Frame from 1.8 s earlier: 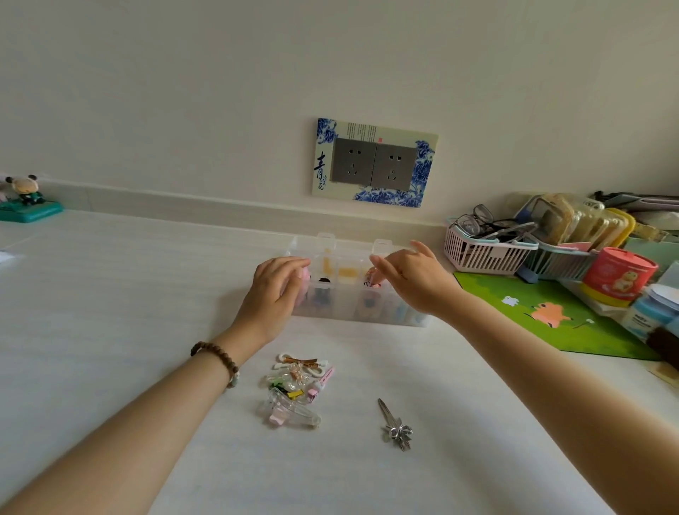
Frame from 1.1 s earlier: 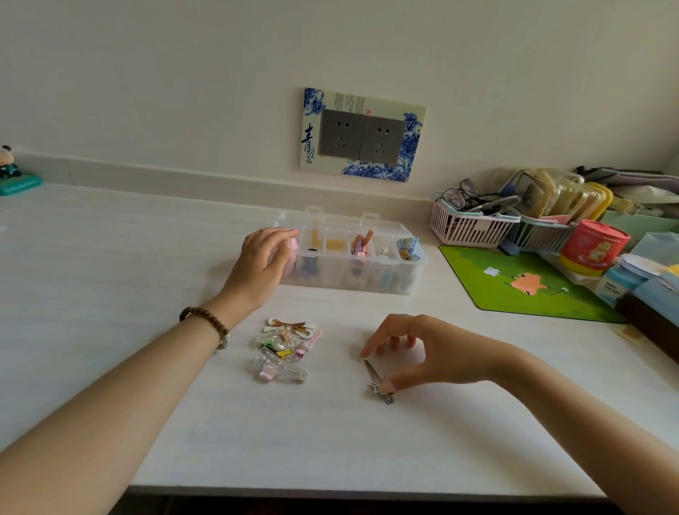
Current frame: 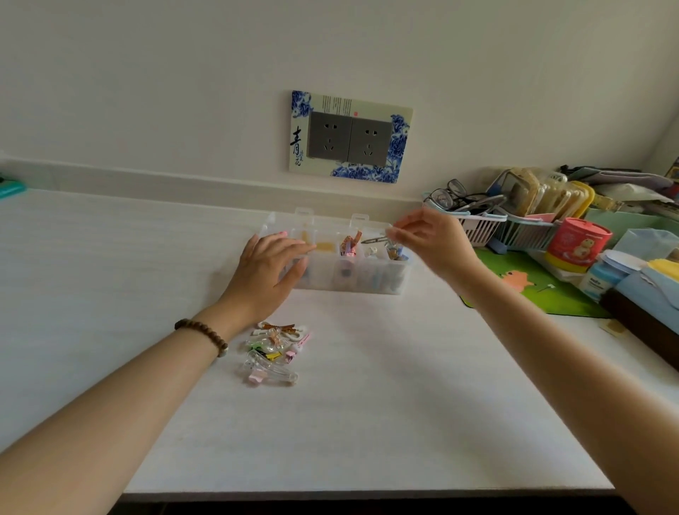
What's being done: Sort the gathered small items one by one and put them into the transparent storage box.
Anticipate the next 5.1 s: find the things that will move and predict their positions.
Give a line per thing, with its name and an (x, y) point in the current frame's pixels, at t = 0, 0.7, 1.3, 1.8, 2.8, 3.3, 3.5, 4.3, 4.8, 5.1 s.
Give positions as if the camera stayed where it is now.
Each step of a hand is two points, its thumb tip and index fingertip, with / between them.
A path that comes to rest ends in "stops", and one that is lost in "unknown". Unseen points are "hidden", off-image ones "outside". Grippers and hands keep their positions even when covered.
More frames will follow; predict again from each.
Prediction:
silver bow hair clip: (382, 239) (370, 248) stops
brown and white bow hair clip: (279, 329) (279, 329) (279, 329) (272, 328) (294, 247) hidden hidden hidden hidden hidden
slim pink hair clip: (298, 346) (298, 346) (298, 346) (298, 346) (298, 346) (296, 349) (299, 331) (302, 234) hidden hidden
small green claw clip: (256, 347) (256, 347) (256, 347) (256, 347) (256, 347) (256, 347) (256, 347) (256, 347) (256, 347) (261, 334)
small black and clear claw clip: (262, 353) (262, 353) (262, 353) (262, 353) (262, 353) (262, 353) (262, 353) (262, 353) (264, 353) (273, 333)
left hand: (305, 256)/(315, 244) (303, 253)/(315, 243) (298, 249)/(310, 239) (278, 243)/(293, 238) (277, 239)/(286, 227) stops
right hand: (388, 233)/(391, 226) (374, 220)/(368, 240) (361, 210)/(347, 224) (283, 330)/(289, 327) (304, 243)/(298, 238) (297, 354)/(293, 341) (305, 335)/(311, 324) (302, 228)/(298, 224) (259, 348)/(250, 331) (273, 328)/(274, 328)

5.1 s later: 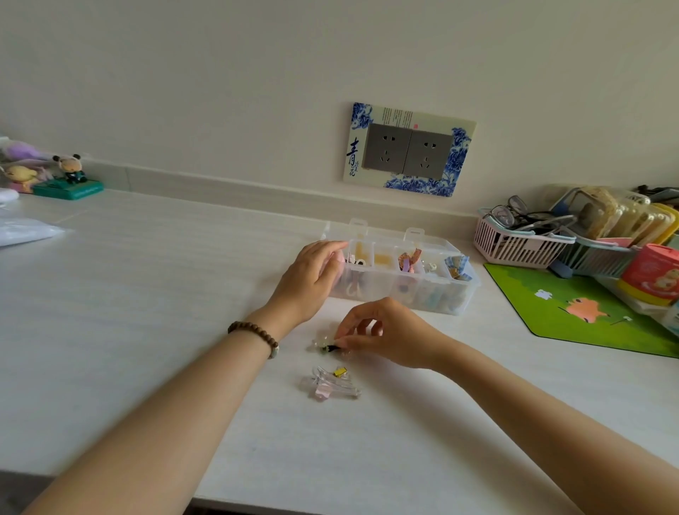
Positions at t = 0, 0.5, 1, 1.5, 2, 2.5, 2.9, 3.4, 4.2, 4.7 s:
large clear and pink claw clip: (330, 388) (330, 388) (330, 388) (330, 388) (330, 388) (330, 388) (330, 388) (330, 388) (330, 388) (347, 339)
small green claw clip: (321, 346) (318, 340) (318, 340) (318, 340) (318, 340) (318, 340) (319, 339) (341, 286) hidden hidden
small orange claw clip: (352, 344) (352, 344) (352, 344) (352, 344) (372, 335) (367, 243) hidden hidden hidden hidden
small black and clear claw clip: (334, 346) (347, 336) (350, 332) (369, 247) hidden hidden hidden hidden hidden hidden
right hand: (336, 342)/(335, 342) (356, 265)/(354, 266) (344, 331)/(342, 325) (375, 246)/(371, 244) (362, 346)/(360, 338) (368, 243)/(369, 238) (318, 332)/(313, 324) (338, 294)/(341, 277) (339, 378)/(329, 355) (347, 346)/(353, 352)

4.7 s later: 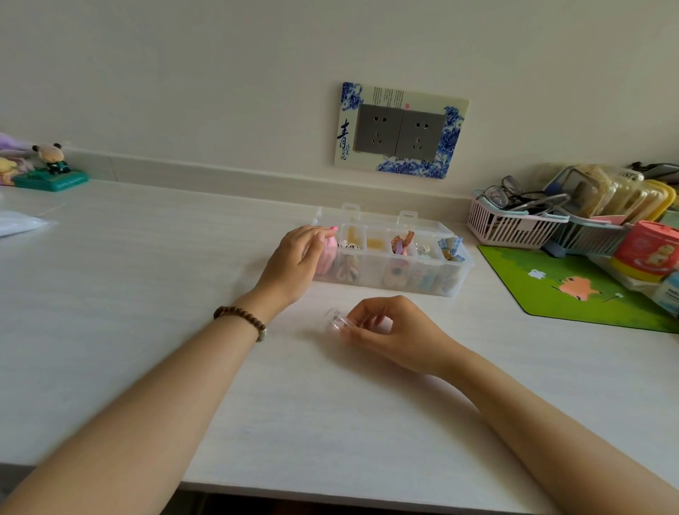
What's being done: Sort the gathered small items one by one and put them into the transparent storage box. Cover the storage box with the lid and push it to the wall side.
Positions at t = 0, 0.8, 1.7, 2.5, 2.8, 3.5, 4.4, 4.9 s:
transparent storage box with yellow handle: (388, 256) (388, 256) (388, 256) (388, 256) (388, 256) (377, 271) (383, 266) (389, 270)
large clear and pink claw clip: (339, 323) (376, 235) hidden hidden hidden hidden hidden hidden
small yellow claw clip: (333, 356) (333, 356) (348, 323) (358, 228) hidden hidden hidden hidden
left hand: (318, 233)/(336, 231) (323, 234)/(337, 232) (322, 235)/(335, 233) (324, 232)/(338, 227) (326, 233)/(337, 226) (310, 211)/(314, 233) (329, 206)/(300, 194) (330, 214)/(319, 232)
right hand: (340, 329)/(346, 336) (380, 229)/(392, 235) (345, 331)/(340, 320) (360, 221)/(361, 220) (389, 209)/(386, 206) (446, 259)/(441, 246) (456, 220)/(468, 216) (444, 236)/(438, 252)

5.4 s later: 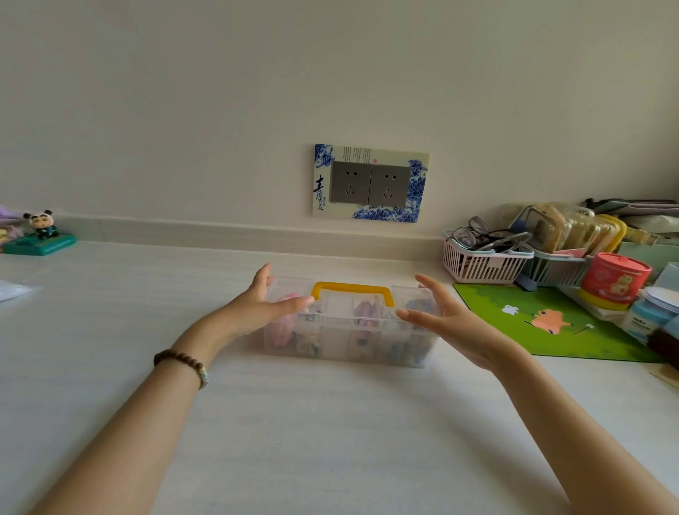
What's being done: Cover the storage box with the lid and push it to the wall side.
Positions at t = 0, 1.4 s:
transparent storage box with yellow handle: (351, 324) (390, 263)
left hand: (314, 297)/(276, 262) (369, 248)/(337, 235)
right hand: (397, 314)/(408, 274) (426, 262)/(427, 238)

